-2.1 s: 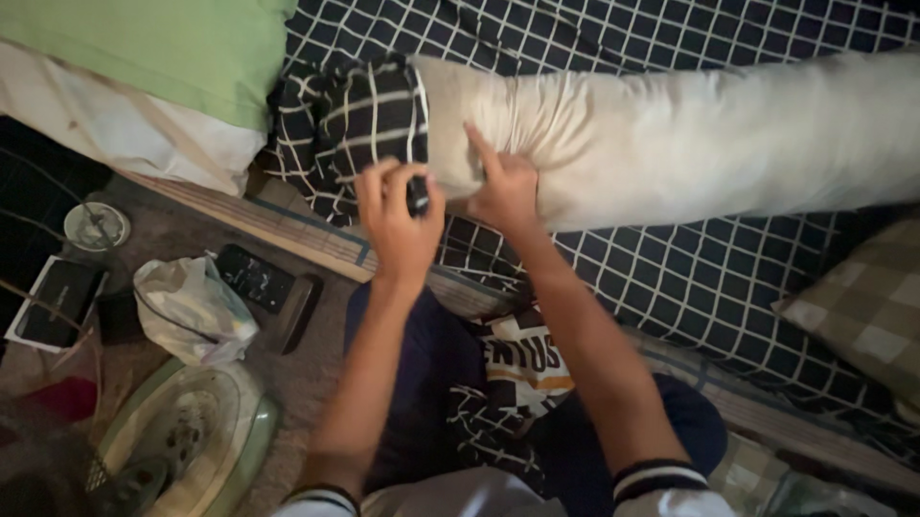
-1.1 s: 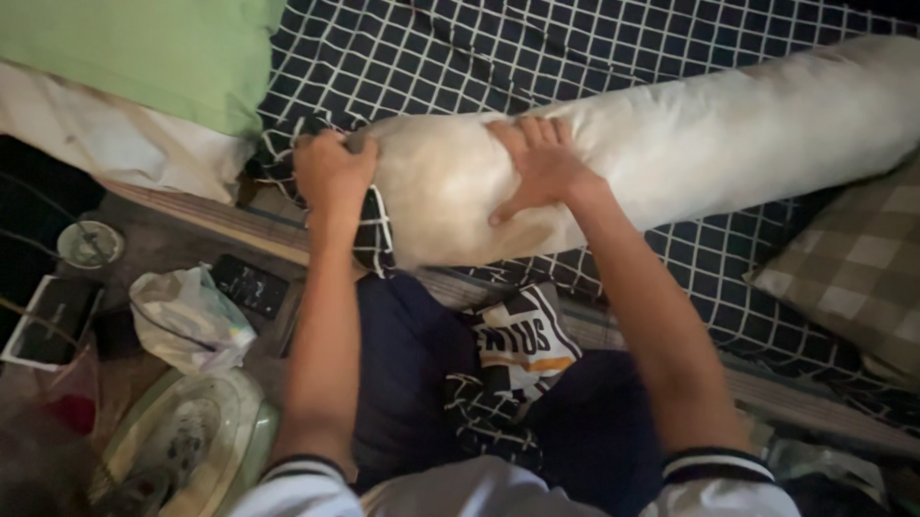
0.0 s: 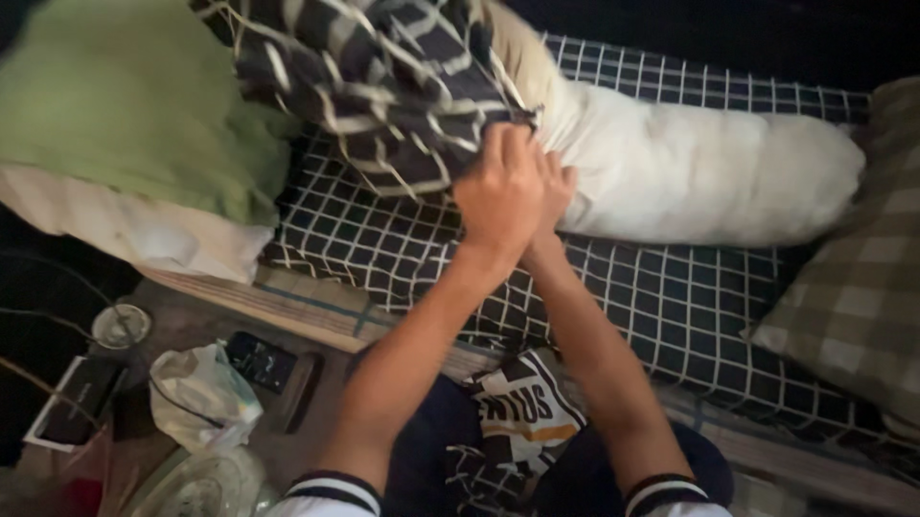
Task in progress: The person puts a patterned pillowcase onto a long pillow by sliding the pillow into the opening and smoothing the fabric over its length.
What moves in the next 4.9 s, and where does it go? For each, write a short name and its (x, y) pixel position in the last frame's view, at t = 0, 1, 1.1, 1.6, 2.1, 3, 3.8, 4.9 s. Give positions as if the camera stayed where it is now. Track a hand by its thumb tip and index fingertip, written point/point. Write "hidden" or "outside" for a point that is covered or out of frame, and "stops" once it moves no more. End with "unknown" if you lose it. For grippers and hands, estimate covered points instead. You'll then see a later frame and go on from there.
long white bolster pillow: (647, 169) (605, 180) (607, 181) (601, 182) (602, 172) (618, 216) (611, 191) (589, 188)
black pillowcase with white grid: (381, 89) (343, 212) (345, 211) (320, 205) (300, 206) (338, 174) (365, 186) (344, 178)
left hand: (524, 130)/(518, 126) (287, 162)/(283, 163) (277, 182)/(272, 185) (294, 221)/(283, 216) (361, 198)/(346, 194) (430, 190)/(428, 178) (343, 171)/(323, 167) (397, 243)/(373, 226)
right hand: (503, 159)/(516, 147) (494, 240)/(497, 225) (494, 240)/(498, 227) (492, 245)/(493, 233) (444, 161)/(452, 133) (452, 243)/(465, 213) (443, 253)/(455, 211) (446, 240)/(467, 187)

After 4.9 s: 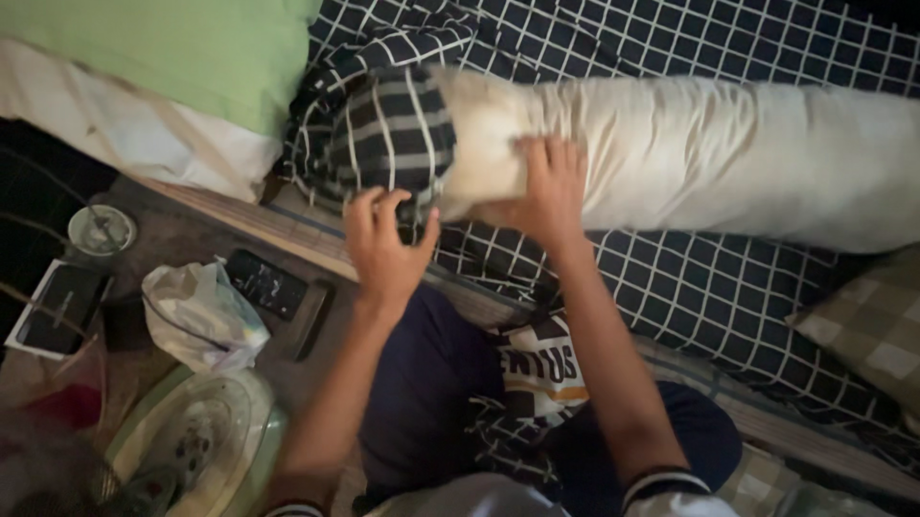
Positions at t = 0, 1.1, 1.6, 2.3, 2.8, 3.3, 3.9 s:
long white bolster pillow: (661, 155) (691, 172) (693, 206) (681, 216) (690, 213) (676, 215) (662, 215)
black pillowcase with white grid: (371, 132) (381, 165) (340, 173) (340, 180) (352, 186) (357, 189) (374, 177)
left hand: (432, 212)/(404, 192) (467, 228)/(451, 240) (395, 201)/(373, 195) (398, 163)/(393, 166) (460, 143)/(469, 135) (451, 158)/(449, 143) (403, 232)/(395, 222)
right hand: (483, 206)/(513, 146) (490, 227)/(518, 180) (481, 265)/(497, 238) (464, 280)/(461, 192) (456, 285)/(468, 214) (465, 227)/(469, 181) (460, 206)/(466, 159)

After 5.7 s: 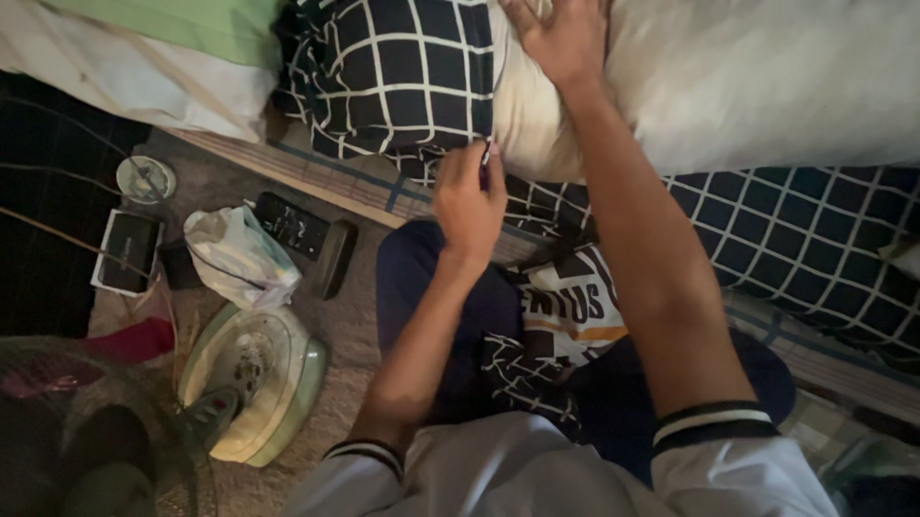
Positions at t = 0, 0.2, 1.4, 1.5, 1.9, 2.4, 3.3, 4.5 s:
long white bolster pillow: (704, 75) (705, 72) (756, 108) (755, 110) (753, 121) (723, 136) (836, 4) (720, 110)
black pillowcase with white grid: (395, 79) (385, 76) (351, 103) (350, 100) (396, 83) (350, 90) outside (362, 91)
left hand: (494, 151)/(488, 146) (485, 163)/(471, 170) (415, 41)/(393, 61) (413, 29)/(398, 55) (538, 29)/(524, 28) (422, 117)/(401, 107) outside (457, 65)/(450, 51)
right hand: (504, 0)/outside (493, 28)/(518, 7) (462, 200)/(494, 105) (459, 207)/(477, 124) (463, 214)/(480, 176) (473, 130)/(496, 63) (549, 9)/(583, 33) (500, 152)/(511, 146)

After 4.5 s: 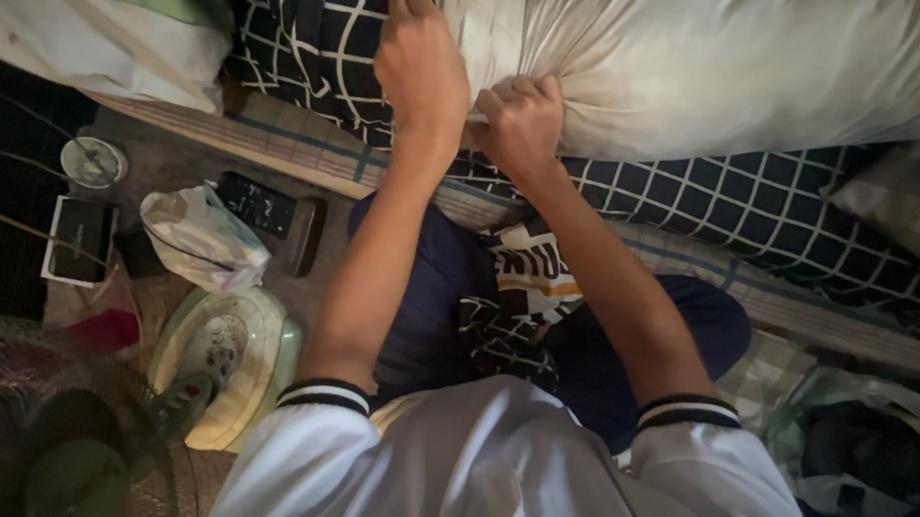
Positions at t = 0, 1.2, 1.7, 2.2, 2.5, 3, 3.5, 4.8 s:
long white bolster pillow: (690, 69) (689, 64) (670, 89) (673, 87) (660, 90) (669, 93) (702, 96) (639, 106)
black pillowcase with white grid: (331, 55) (384, 71) (331, 89) (339, 83) (328, 89) (285, 80) (316, 76) (327, 90)
left hand: (429, 27)/(421, 11) (514, 84)/(501, 75) (430, 114)/(418, 122) (432, 124)/(422, 133) (428, 130)/(415, 140) (387, 19)/(360, 15) outside (408, 111)/(398, 119)
right hand: (476, 119)/(487, 111) (484, 109)/(494, 92) (480, 179)/(488, 168) (485, 92)/(498, 69) (481, 71)/(491, 27) (486, 86)/(498, 53) (484, 96)/(497, 66) (480, 92)/(484, 44)

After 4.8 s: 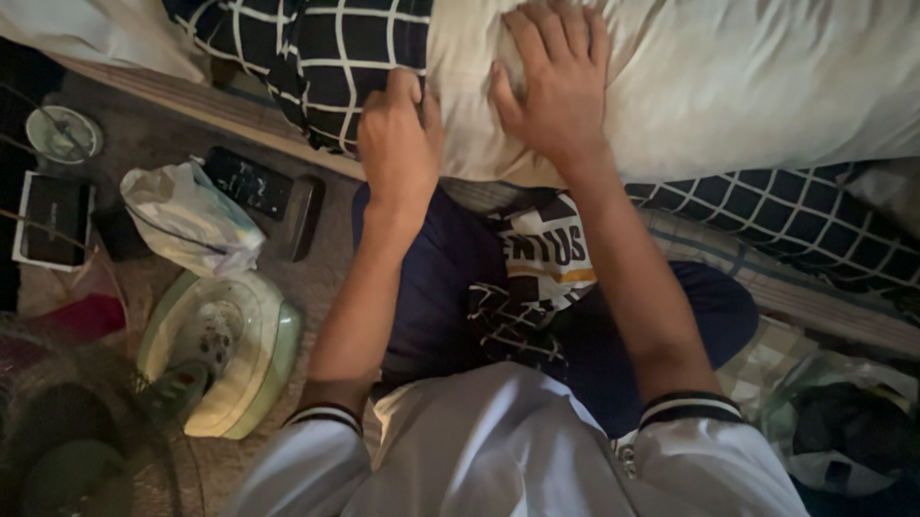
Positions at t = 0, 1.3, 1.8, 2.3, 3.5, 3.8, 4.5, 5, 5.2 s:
long white bolster pillow: (676, 86) (666, 60) (662, 63) (651, 55) (681, 19) (671, 48) (713, 52) (723, 65) (730, 77)
black pillowcase with white grid: (338, 65) hidden (333, 48) (289, 41) (336, 12) (321, 36) (305, 42) (313, 71) (313, 74)
right hand: (502, 69)/(510, 16) (465, 105)/(500, 3) (465, 103)/(503, 3) (453, 72)/outside (479, 18)/outside (461, 100)/(478, 13) (445, 148)/(462, 85) (459, 178)/(461, 133) (462, 198)/(472, 147)

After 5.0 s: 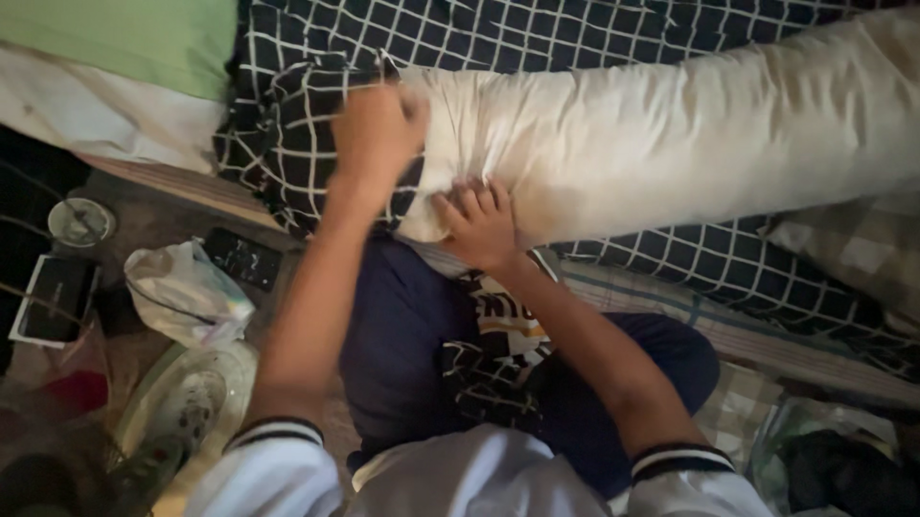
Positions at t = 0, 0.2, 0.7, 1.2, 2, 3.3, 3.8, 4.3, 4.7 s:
long white bolster pillow: (647, 146) (649, 154) (669, 167) (725, 44) (688, 91) (652, 110) (649, 119) (639, 113) (663, 139)
black pillowcase with white grid: (316, 146) (318, 149) (308, 150) (282, 68) (327, 41) (334, 63) (309, 93) (297, 93) (323, 99)
left hand: (419, 99)/(406, 114) (418, 71)/(382, 55) (382, 92)/(382, 98) (340, 20)/outside (407, 38)/(399, 34) (426, 68)/(408, 93) (415, 93)/(410, 89) (388, 63)/(375, 48) (439, 44)/(441, 41)
right hand: (438, 236)/(438, 197) (437, 251)/(445, 207) (550, 100)/(584, 106) outside/(673, 14) (583, 120)/(590, 130) (453, 121)/(471, 61) (451, 183)/(475, 90) (441, 173)/(460, 45) (451, 187)/(454, 108)

